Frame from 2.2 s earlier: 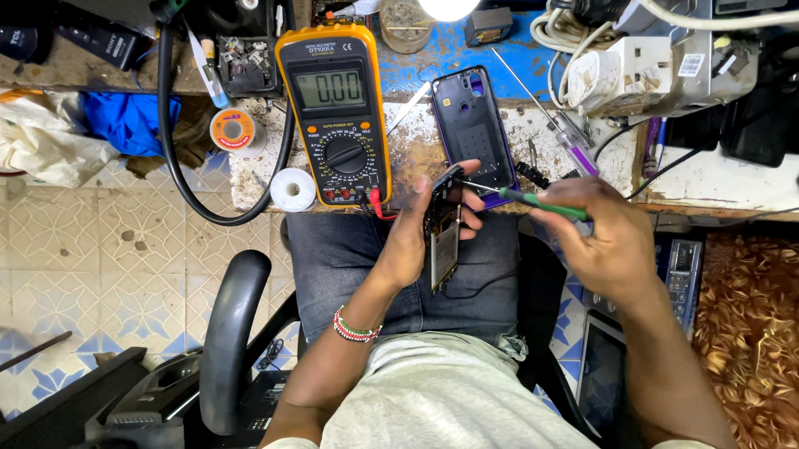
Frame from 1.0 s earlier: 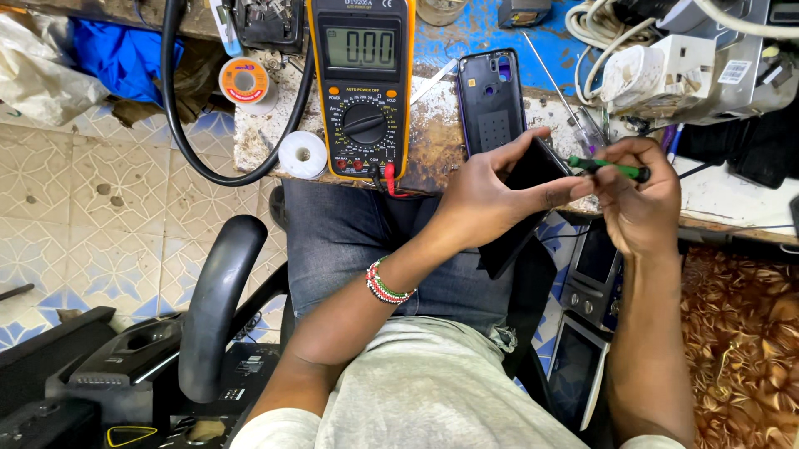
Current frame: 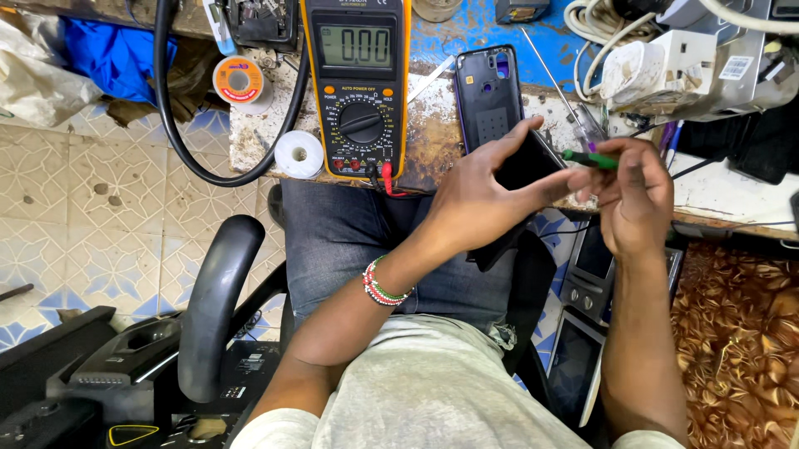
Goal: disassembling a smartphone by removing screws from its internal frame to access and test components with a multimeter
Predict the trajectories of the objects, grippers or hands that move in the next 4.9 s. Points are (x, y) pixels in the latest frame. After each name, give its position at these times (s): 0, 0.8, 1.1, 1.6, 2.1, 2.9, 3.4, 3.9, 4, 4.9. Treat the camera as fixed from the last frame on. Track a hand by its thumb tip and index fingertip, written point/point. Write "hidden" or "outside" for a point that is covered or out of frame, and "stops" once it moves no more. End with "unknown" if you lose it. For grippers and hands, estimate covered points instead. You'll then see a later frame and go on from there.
opened smartphone with exposed battery: (522, 187) (463, 201) (462, 201) (465, 205) (463, 206) (453, 202) (454, 203) (452, 208) (451, 213) (455, 214)
green-handled screwdriver: (589, 158) (558, 182) (565, 170) (510, 181) (485, 174) (544, 164) (548, 175) (539, 180) (536, 179) (541, 186)
left hand: (577, 176)/(542, 117) (443, 134)/(504, 128) (438, 130)/(506, 130) (452, 143)/(504, 138) (458, 137)/(506, 133) (428, 127)/(501, 129) (430, 129)/(501, 129) (439, 149)/(492, 131) (440, 152)/(489, 134) (453, 155)/(497, 141)
right hand: (628, 156)/(602, 152) (576, 191)/(579, 184) (588, 187)/(585, 164) (500, 160)/(504, 154) (497, 160)/(501, 156) (560, 179)/(562, 166) (566, 187)/(569, 178) (561, 189)/(573, 192) (554, 185)/(572, 190) (564, 194)/(562, 196)

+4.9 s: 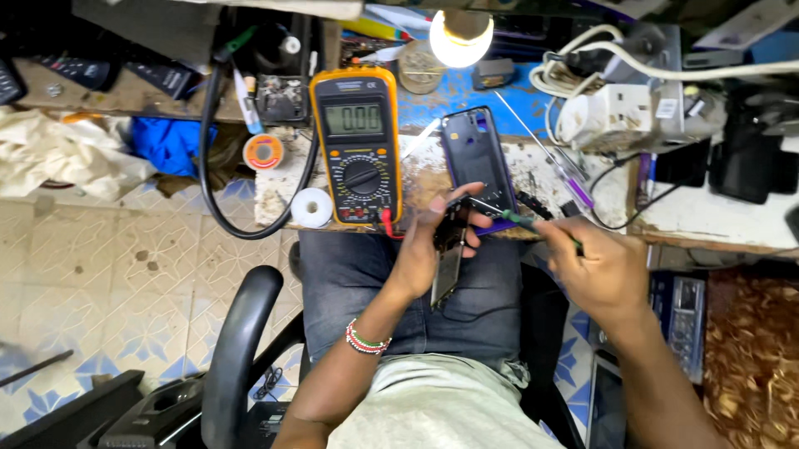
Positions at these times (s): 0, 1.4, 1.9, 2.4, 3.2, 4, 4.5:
green-handled screwdriver: (522, 222) (526, 226) (539, 220) (528, 211) (526, 225) stops
left hand: (439, 201)/(480, 187) (434, 201)/(482, 193) (421, 191)/(480, 181) (439, 180)/(495, 174) (456, 199)/(491, 179) (449, 202)/(486, 183) (450, 207)/(483, 181)
right hand: (543, 228)/(543, 229) (539, 233)/(545, 215) (558, 235)/(559, 225) (547, 215)/(542, 205) (535, 229)/(554, 235) (533, 243)/(549, 226) (553, 233)/(555, 247)

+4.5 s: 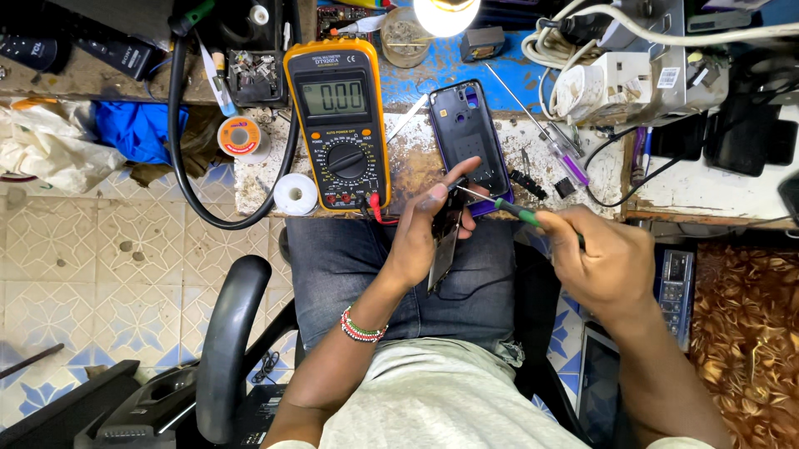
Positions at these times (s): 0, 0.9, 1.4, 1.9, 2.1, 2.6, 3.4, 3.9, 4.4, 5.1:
green-handled screwdriver: (518, 212) (518, 204) (513, 209) (511, 205) (512, 204) (497, 187) (499, 165) (504, 201) (502, 205) (507, 220)
left hand: (441, 190)/(474, 161) (429, 181)/(477, 163) (419, 174)/(473, 164) (415, 171)/(472, 163) (415, 172)/(473, 163) (424, 172)/(480, 168) (408, 164)/(465, 164) (406, 166)/(476, 169) (407, 167)/(477, 170) (428, 179)/(480, 169)
right hand: (548, 214)/(550, 228) (535, 225)/(544, 200) (535, 218)/(532, 208) (531, 212)/(524, 200) (533, 212)/(526, 200) (525, 196)/(502, 170) (483, 171)/(490, 151) (510, 205)/(520, 193) (514, 208)/(523, 202) (512, 222)/(533, 221)

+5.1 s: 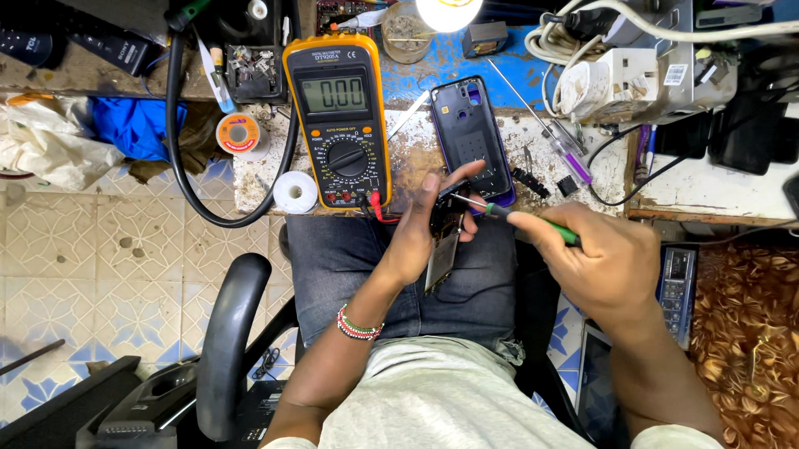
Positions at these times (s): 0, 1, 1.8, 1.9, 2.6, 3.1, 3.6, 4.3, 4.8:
green-handled screwdriver: (512, 217) (506, 217) (520, 218) (520, 219) (507, 199) (476, 206) (459, 214) (489, 191) (493, 209)
left hand: (432, 176)/(484, 166) (432, 176)/(482, 166) (432, 175)/(489, 169) (434, 175)/(489, 169) (438, 173)/(493, 174) (450, 178)/(495, 170) (437, 173)/(488, 178) (408, 160)/(479, 170) (414, 166)/(484, 177)
right hand: (517, 220)/(538, 219) (527, 233)/(521, 230) (552, 229)/(553, 211) (550, 230)/(547, 221) (499, 206)/(503, 181) (473, 203)/(471, 196) (477, 203)/(475, 196) (509, 204)/(508, 198) (512, 215)/(508, 205)

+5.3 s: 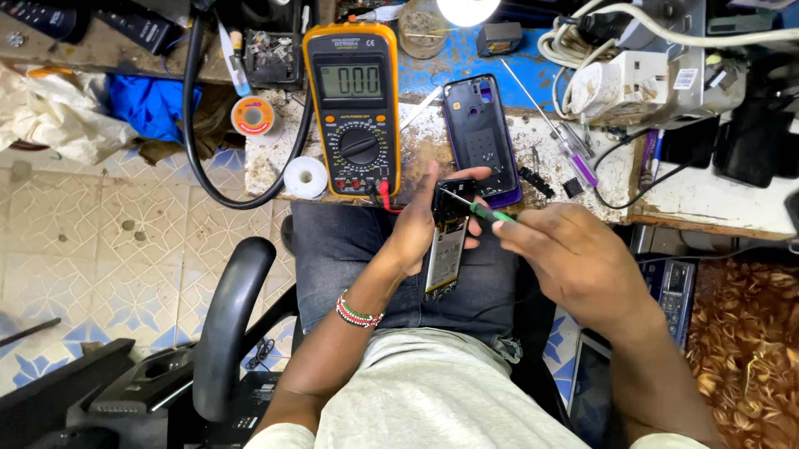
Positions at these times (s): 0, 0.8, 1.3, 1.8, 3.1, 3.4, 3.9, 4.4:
opened smartphone with exposed battery: (447, 238) (395, 270) (389, 274) (394, 275) (402, 268) (402, 267) (414, 273) (432, 247)
green-handled screwdriver: (494, 217) (446, 243) (424, 274) (429, 266) (439, 265) (436, 259) (438, 269) (510, 200)
left hand: (433, 162)/(487, 171) (369, 213)/(405, 207) (362, 222)/(396, 213) (370, 225)/(402, 213) (377, 211)/(414, 201) (375, 207)/(413, 199) (375, 196)/(440, 201) (389, 165)/(458, 159)
right hand: (502, 235)/(491, 222) (468, 248)/(474, 221) (437, 276)/(438, 239) (453, 279)/(439, 226) (468, 262)/(459, 232) (464, 244)/(458, 215) (471, 265)/(468, 251) (535, 201)/(536, 191)

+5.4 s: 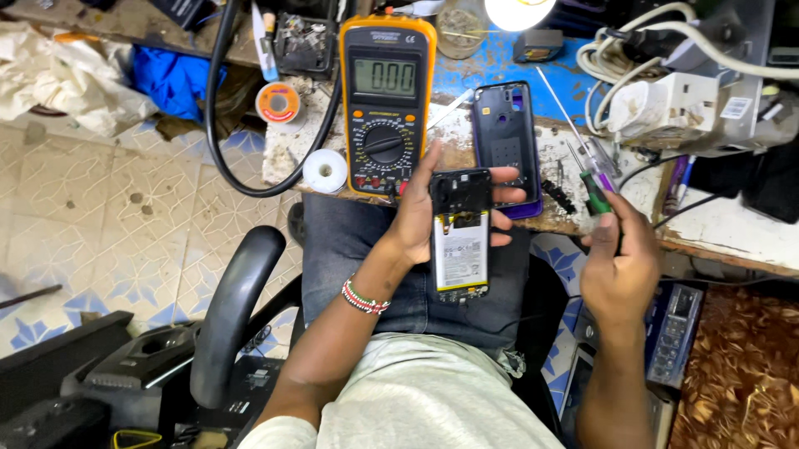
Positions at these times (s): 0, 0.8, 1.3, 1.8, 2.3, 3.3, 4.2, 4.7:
opened smartphone with exposed battery: (461, 234) (449, 253) (446, 254) (450, 265) (442, 266) stops
green-handled screwdriver: (593, 190) (577, 175) stops
small flat metal pry tool: hidden (579, 221) (571, 197) (578, 239) (487, 241) (485, 243) (505, 208) (487, 194)
left hand: (433, 142)/(517, 171) (428, 169)/(504, 199) (422, 169)/(499, 198) (424, 177)/(509, 211) (410, 179)/(499, 208) (414, 184)/(501, 216) (417, 185)/(495, 202) (424, 192)/(483, 200)
right hand: (609, 219)/(606, 195) (566, 205)/(574, 199) (562, 228)/(569, 208) (600, 241)/(608, 235) (495, 248)/(496, 242) (496, 244)/(484, 237) (471, 239)/(476, 212) (459, 232)/(470, 213)

